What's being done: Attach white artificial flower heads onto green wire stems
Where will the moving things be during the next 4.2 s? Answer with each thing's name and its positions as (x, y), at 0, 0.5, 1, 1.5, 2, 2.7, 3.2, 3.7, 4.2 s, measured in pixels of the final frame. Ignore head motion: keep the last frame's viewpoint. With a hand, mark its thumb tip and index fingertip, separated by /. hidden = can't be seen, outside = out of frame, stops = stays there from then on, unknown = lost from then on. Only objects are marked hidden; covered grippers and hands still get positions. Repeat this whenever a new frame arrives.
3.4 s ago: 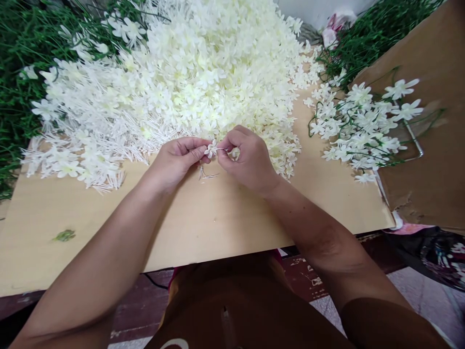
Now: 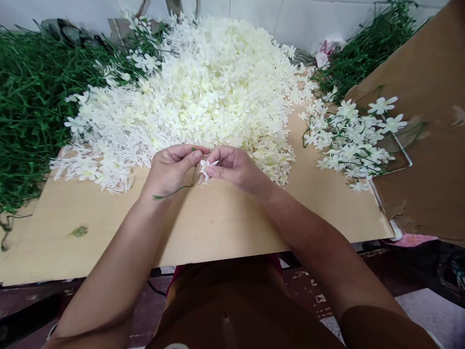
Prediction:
white flower head with stamens: (206, 169) (212, 156) (207, 164) (210, 169) (208, 169) (212, 166) stops
green wire stem: (178, 189) (192, 190) (184, 197) (183, 198) (180, 199) (188, 197) (190, 198) (186, 198) (186, 199)
left hand: (210, 154)/(206, 155) (205, 162)/(205, 171) (213, 167)/(200, 180) (214, 173)/(200, 183) (209, 170)/(201, 181) stops
right hand: (201, 175)/(210, 168) (206, 161)/(217, 158) (197, 169)/(214, 166) (199, 177)/(217, 169) (199, 178)/(216, 169) (207, 172)/(216, 165) stops

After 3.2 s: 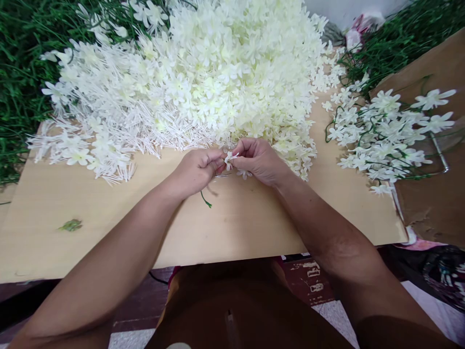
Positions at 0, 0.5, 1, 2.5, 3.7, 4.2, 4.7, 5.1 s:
white flower head with stamens: (230, 159) (228, 157) (227, 157) (232, 154) (251, 136) (228, 172) (235, 197) (238, 194)
green wire stem: (202, 192) (198, 193) (198, 193) (201, 187) (221, 139) (187, 156) (217, 188) (222, 188)
small white flower head: (244, 174) (244, 174) (244, 174) (244, 174) (244, 174) (244, 174) (244, 174) (240, 152)
left hand: (224, 163)/(217, 174) (229, 161)/(219, 172) (227, 163)/(219, 174) (228, 155)/(219, 170) (211, 147)/(221, 148) (198, 141)/(196, 138) (231, 159)/(233, 152) (234, 153)/(234, 156)
right hand: (226, 165)/(236, 158) (225, 164)/(234, 157) (224, 166)/(234, 158) (230, 160)/(237, 154) (243, 132)/(253, 139) (228, 165)/(228, 171) (246, 137)/(247, 137) (246, 133)/(249, 135)

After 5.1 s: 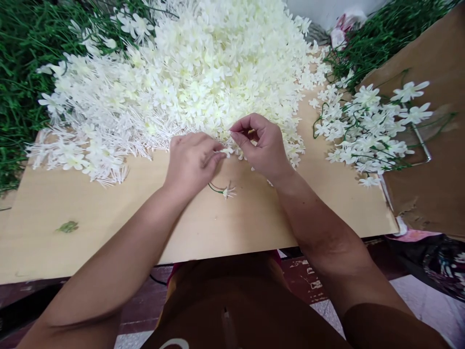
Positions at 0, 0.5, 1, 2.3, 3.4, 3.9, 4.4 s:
small white flower head: (227, 151) (219, 159) (222, 166) (215, 153) (213, 148) (220, 146) (224, 144)
white plastic stamen piece: (231, 133) (215, 144) (217, 147) (218, 150) (224, 147) (222, 144) (224, 143)
left hand: (222, 153)/(223, 155) (211, 141)/(212, 139) (214, 157)/(212, 161) (210, 152)/(208, 154) (218, 141)/(207, 146) (215, 154)/(215, 159) (213, 153)/(213, 157)
right hand: (230, 132)/(234, 134) (218, 144)/(222, 147) (225, 147)/(225, 150) (225, 151)/(221, 152) (205, 150)/(218, 146) (214, 144)/(228, 146) (219, 140)/(232, 141)

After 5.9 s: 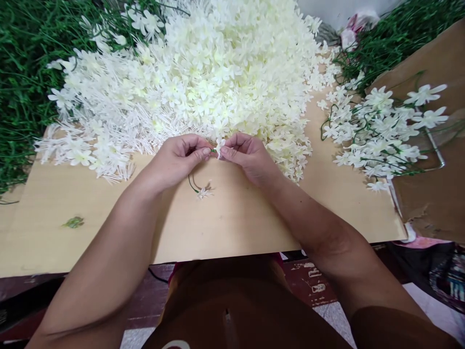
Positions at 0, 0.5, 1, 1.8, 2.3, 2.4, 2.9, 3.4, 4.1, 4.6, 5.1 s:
white flower head with stamens: (203, 193) (203, 194) (199, 196) (206, 195) (211, 195) stops
green wire stem: (192, 181) (191, 183) (189, 189) (194, 186) (199, 186) stops
small white flower head: (219, 147) (217, 153) (216, 155) (219, 153) (218, 156) (219, 157) (217, 154) (221, 151) (222, 152) (222, 155) (223, 150)
white plastic stamen piece: (222, 146) (219, 152) (220, 155) (221, 152) (221, 154) (222, 155) (219, 152) (226, 149) (227, 152) (225, 156) (226, 150)
left hand: (211, 154)/(209, 156) (210, 155)/(207, 159) (210, 156)/(206, 162) (219, 152)/(211, 166) (233, 153)/(211, 168) (234, 154)/(211, 168) (232, 151)/(209, 166) (230, 147)/(211, 165) (229, 150)/(212, 166) (230, 149)/(211, 167) (230, 144)/(215, 164)
right hand: (217, 149)/(225, 152) (208, 157)/(225, 156) (206, 162)/(225, 159) (211, 157)/(227, 156) (210, 162)/(226, 158) (209, 163)/(226, 159) (208, 161)/(224, 158) (215, 156)/(224, 156) (219, 153)/(226, 158) (214, 161)/(229, 158) (216, 155)/(230, 155)

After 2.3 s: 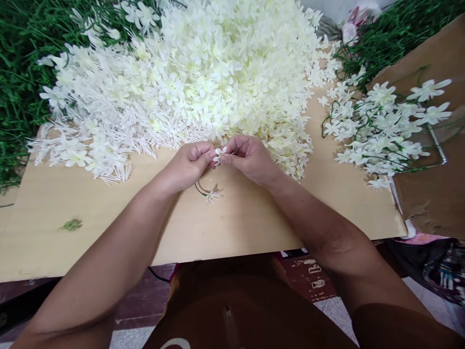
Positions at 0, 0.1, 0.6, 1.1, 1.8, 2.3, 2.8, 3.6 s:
green wire stem: (199, 186) (200, 186) (200, 185) (200, 183) (200, 183) (201, 184) (202, 184) (216, 159)
small white flower head: (219, 155) (219, 156) (217, 153) (222, 150) (223, 151) (223, 154) (224, 149) (262, 136)
white plastic stamen piece: (222, 153) (222, 154) (220, 151) (227, 148) (227, 151) (226, 155) (227, 149) (265, 137)
left hand: (234, 152)/(211, 168) (236, 153)/(212, 168) (234, 150)/(209, 166) (231, 146)/(212, 165) (231, 149)/(213, 166) (231, 149)/(211, 167) (231, 143)/(215, 164) (228, 139)/(222, 159)
right hand: (210, 161)/(226, 157) (210, 162)/(226, 158) (209, 161)/(224, 157) (216, 155)/(224, 155) (220, 152)/(226, 157) (215, 161)/(230, 157) (216, 154)/(231, 154) (259, 147)/(265, 140)

